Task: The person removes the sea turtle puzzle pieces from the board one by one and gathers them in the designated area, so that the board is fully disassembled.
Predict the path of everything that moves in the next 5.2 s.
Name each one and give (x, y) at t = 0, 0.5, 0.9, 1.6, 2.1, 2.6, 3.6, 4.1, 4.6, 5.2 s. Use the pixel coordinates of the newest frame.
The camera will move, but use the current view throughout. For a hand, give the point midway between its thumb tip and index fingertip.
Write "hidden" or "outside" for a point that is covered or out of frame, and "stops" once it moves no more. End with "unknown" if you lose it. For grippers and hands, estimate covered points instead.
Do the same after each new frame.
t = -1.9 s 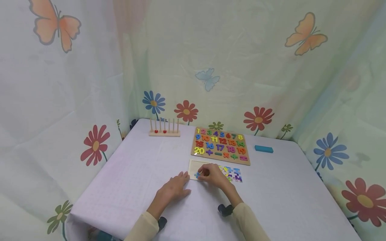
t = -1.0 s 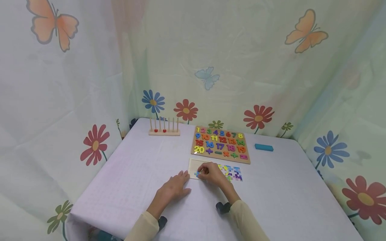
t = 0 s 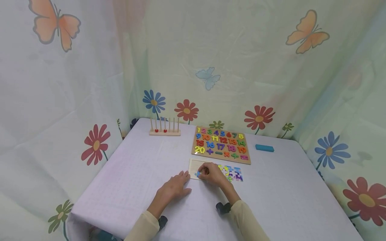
blue jigsaw edge piece: (198, 174) (198, 174) (198, 174) (199, 174) (201, 173) (212, 172) (230, 181) (232, 184) stops
right hand: (207, 174) (207, 174) (208, 174) (208, 172) (210, 169) (222, 168) (241, 178) (243, 182) stops

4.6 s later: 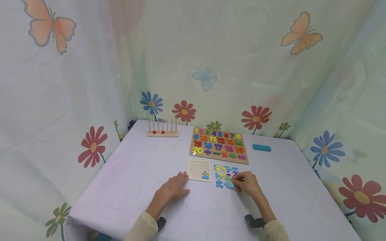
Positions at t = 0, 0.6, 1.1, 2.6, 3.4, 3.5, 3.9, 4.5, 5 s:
right hand: (241, 182) (240, 184) (240, 187) (211, 170) (212, 176) stops

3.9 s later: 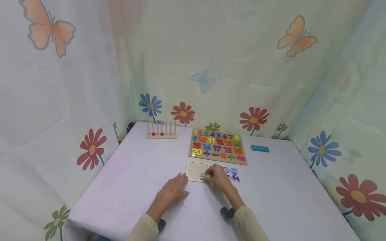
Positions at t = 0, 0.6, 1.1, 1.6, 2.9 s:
right hand: (212, 177) (213, 177) (213, 175) (218, 170) unknown

